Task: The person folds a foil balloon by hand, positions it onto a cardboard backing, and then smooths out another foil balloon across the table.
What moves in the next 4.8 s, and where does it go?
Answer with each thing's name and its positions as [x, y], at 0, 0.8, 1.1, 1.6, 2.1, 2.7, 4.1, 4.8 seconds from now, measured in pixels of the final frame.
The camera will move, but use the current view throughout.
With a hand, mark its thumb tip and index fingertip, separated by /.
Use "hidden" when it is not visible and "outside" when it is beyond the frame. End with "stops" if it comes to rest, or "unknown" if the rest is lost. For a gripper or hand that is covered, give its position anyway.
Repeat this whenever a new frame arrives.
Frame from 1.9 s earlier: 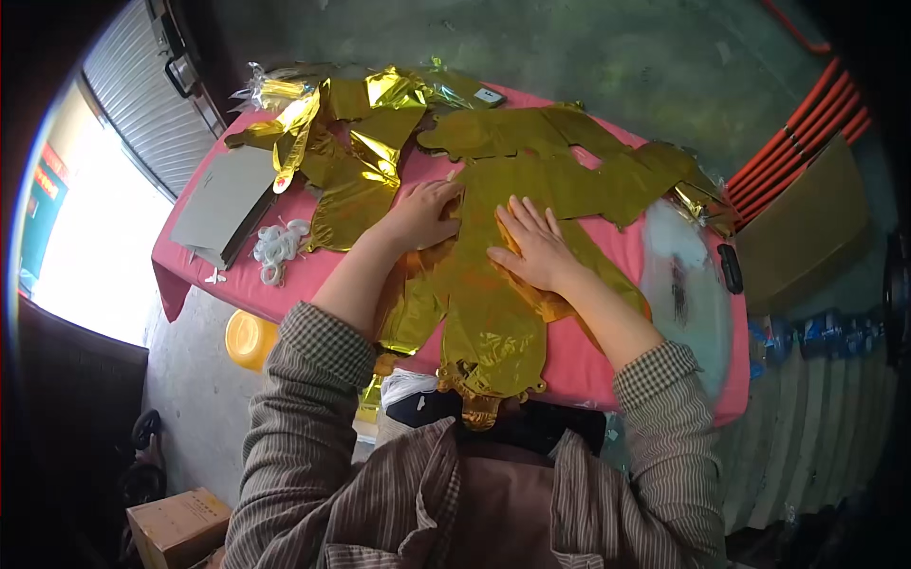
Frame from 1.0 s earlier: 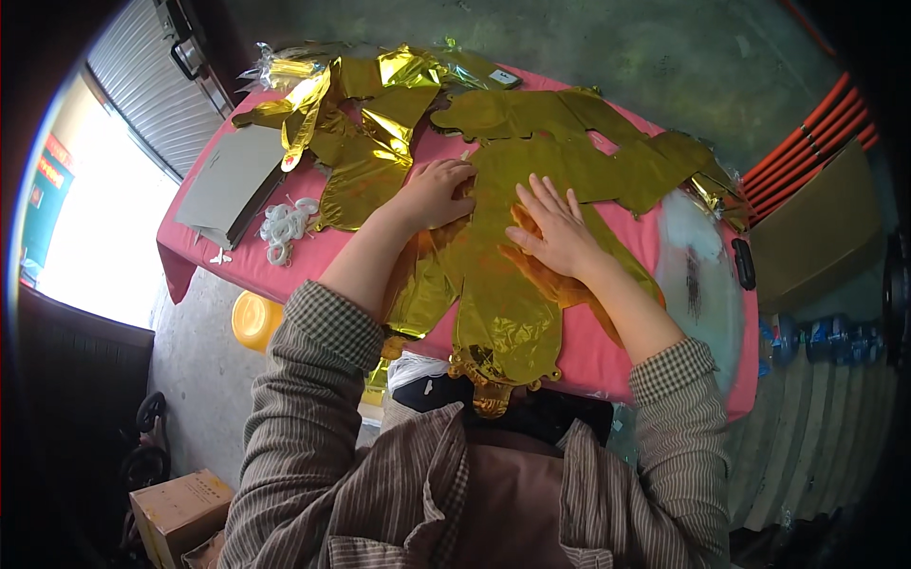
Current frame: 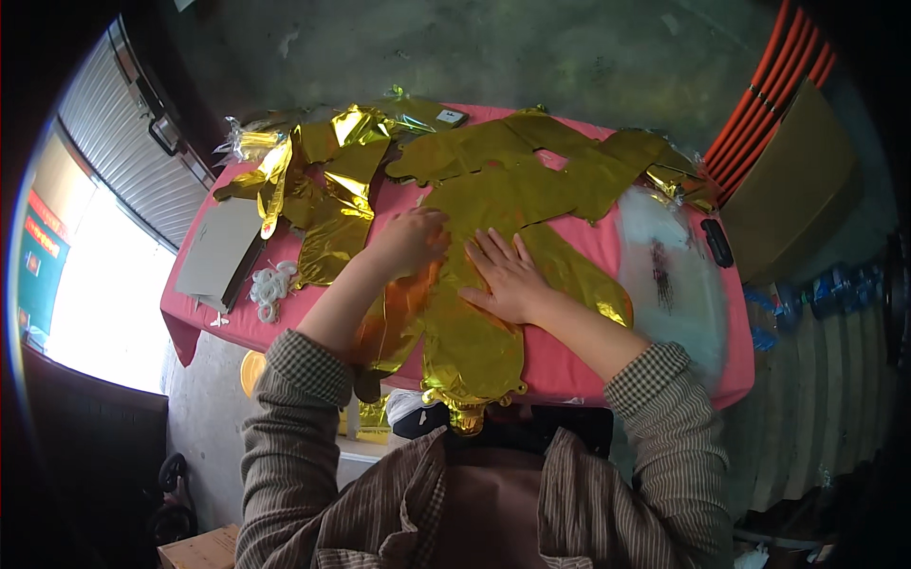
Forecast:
gold foil balloon: [463, 277] [490, 284] [490, 286] [488, 283] [519, 288] [466, 299] [464, 282] [469, 285]
left hand: [442, 245]/[444, 220] [500, 227]/[500, 212] [498, 233]/[505, 212] [497, 229]/[504, 211] [451, 233]/[459, 216] [467, 214]/[480, 204] [496, 204]/[496, 179] [501, 195]/[503, 174]

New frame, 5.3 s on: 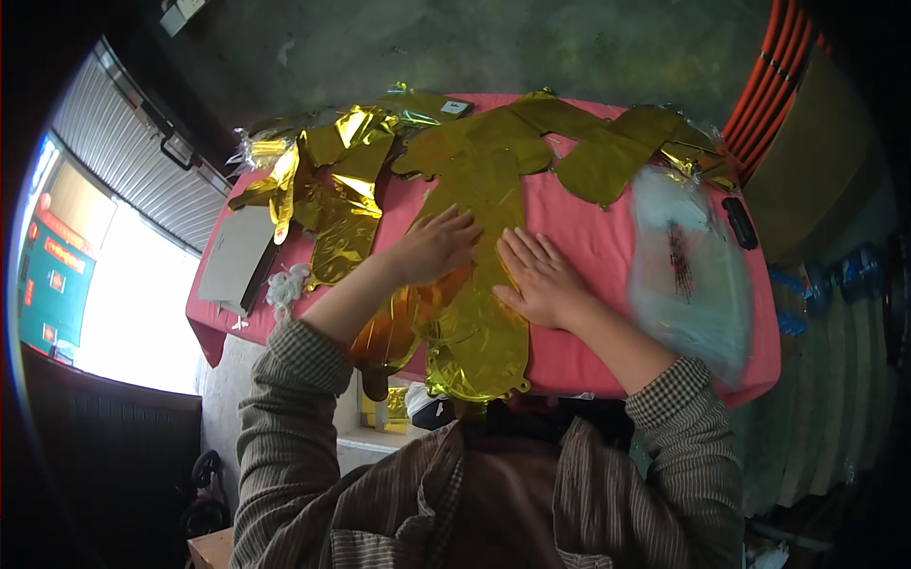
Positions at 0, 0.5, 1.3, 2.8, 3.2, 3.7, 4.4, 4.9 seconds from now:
gold foil balloon: [477, 267] [462, 271] [471, 275] [481, 276] [479, 278] [480, 281] [477, 299] [481, 291]
left hand: [471, 256]/[479, 225] [374, 328]/[361, 309] [397, 336]/[384, 300] [471, 276]/[464, 224] [467, 279]/[465, 225] [462, 310]/[465, 257] [436, 325]/[453, 306] [445, 306]/[456, 294]

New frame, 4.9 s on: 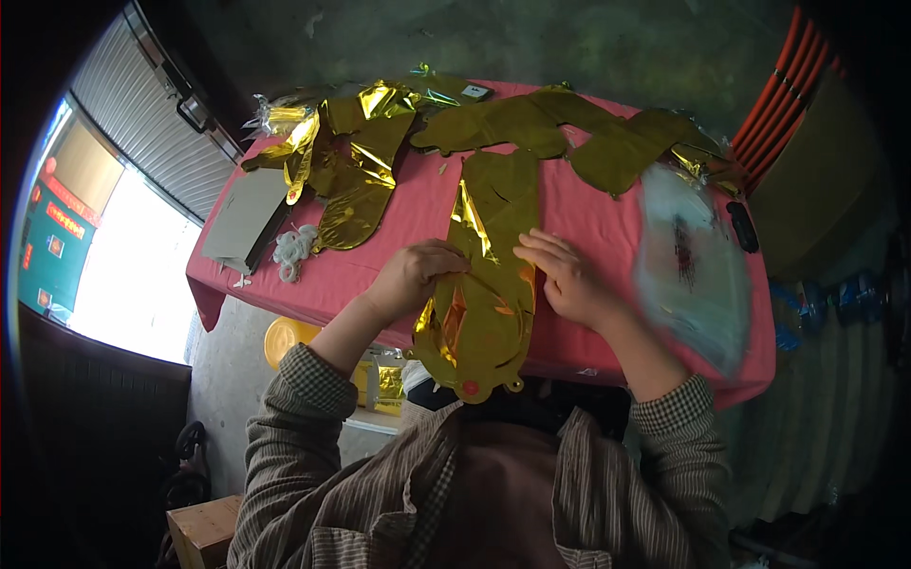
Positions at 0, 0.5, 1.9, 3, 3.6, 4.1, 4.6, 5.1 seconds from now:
gold foil balloon: [488, 265] [498, 219] [485, 209] stops
left hand: [452, 276]/[463, 265] [463, 242]/[464, 235] [443, 237]/[448, 221] [454, 238]/[446, 195] [441, 214]/[446, 194] [449, 220]/[448, 196] [440, 257]/[435, 250] [445, 266]/[437, 264]
right hand: [536, 276]/[517, 245] [524, 248]/[532, 254] [517, 235]/[526, 245] [493, 242]/[495, 209] [482, 266]/[473, 226] unknown

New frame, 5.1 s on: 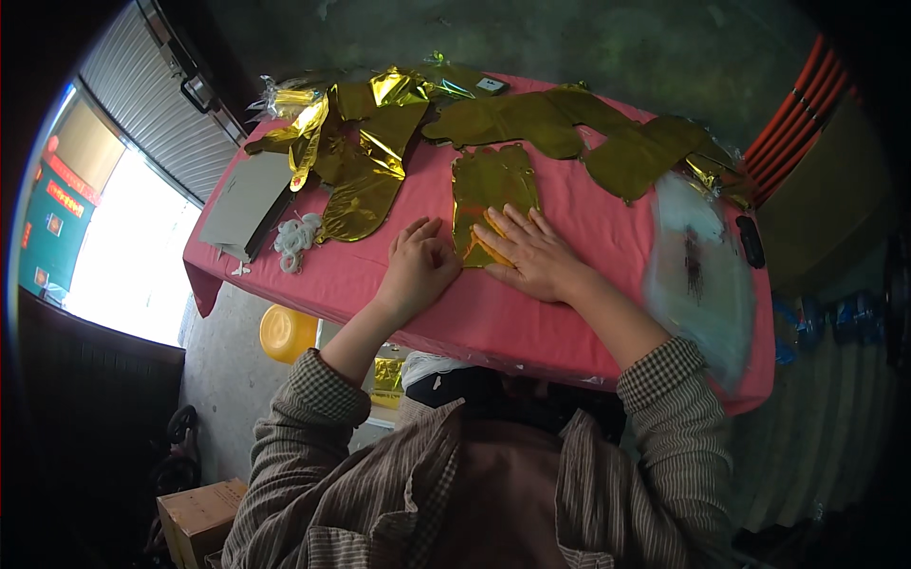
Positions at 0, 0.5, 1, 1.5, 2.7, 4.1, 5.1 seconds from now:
left hand: [455, 263]/[446, 261] [456, 233]/[447, 212] [460, 213]/[451, 190] [461, 209]/[453, 192] [456, 193]/[454, 160] [455, 226]/[440, 225] [468, 218]/[459, 221]

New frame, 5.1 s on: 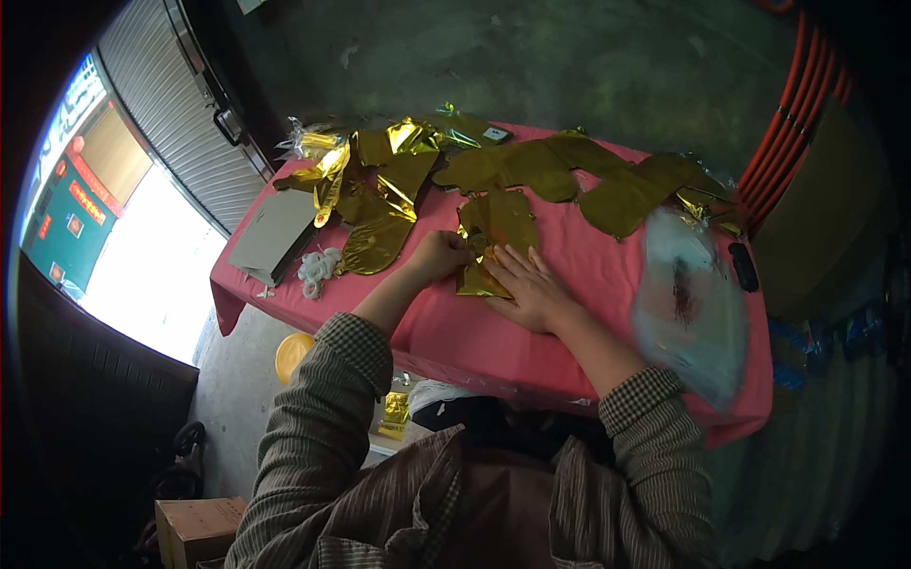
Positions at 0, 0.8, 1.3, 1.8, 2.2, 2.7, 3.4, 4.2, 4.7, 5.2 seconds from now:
gold foil balloon: [498, 239] [499, 241] [498, 242] [499, 241] [500, 242] [496, 241] [503, 246] [505, 250] [503, 264] [506, 283]
left hand: [473, 257]/[465, 261] [453, 262]/[467, 248] [467, 248]/[458, 221] [465, 240]/[460, 227] [461, 238]/[457, 232] [473, 290]/[476, 259] [474, 291]/[476, 260] [469, 285]/[476, 263] [466, 248]/[459, 235] [470, 266]/[466, 269]

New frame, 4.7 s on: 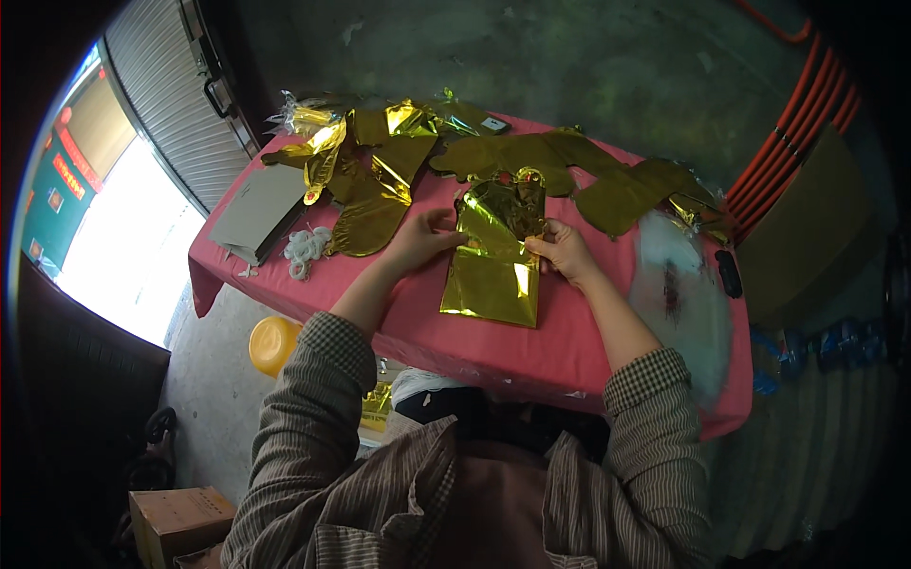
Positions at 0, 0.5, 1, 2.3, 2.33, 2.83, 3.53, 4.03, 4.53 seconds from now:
gold foil balloon: [495, 253] [499, 273] [495, 309] [485, 310] stops
left hand: [460, 235]/[452, 221] [463, 253]/[458, 256] [457, 275]/[462, 267] [458, 343]/[481, 306] [458, 347]/[480, 307] [426, 283]/[442, 268] [445, 296]/[464, 284] [447, 292]/[458, 282] [439, 296]/[454, 285]
right hand: [525, 243]/[524, 236] [529, 257]/[528, 256] [538, 283]/[539, 281] [494, 312]/[500, 268] [493, 313]/[499, 268] unknown

